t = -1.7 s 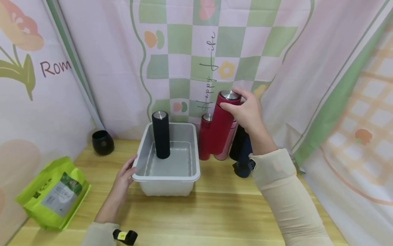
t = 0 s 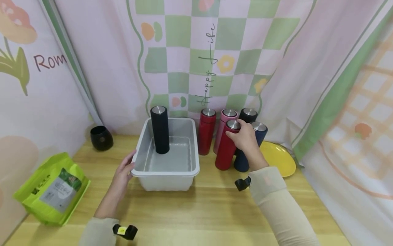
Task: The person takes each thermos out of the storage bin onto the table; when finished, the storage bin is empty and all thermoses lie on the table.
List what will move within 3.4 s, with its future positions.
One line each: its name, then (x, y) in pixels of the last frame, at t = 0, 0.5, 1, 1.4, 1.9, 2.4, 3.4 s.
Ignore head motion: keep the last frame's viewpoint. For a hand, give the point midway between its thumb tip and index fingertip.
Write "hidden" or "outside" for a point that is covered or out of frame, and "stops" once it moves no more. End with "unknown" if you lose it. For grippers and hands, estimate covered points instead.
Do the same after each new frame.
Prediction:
black thermos: (160, 130) (160, 130) (160, 130) (160, 130) (161, 131) (161, 132) (175, 106)
right hand: (241, 126) (223, 111) (188, 108) (175, 110) (167, 112) (168, 112) (186, 78)

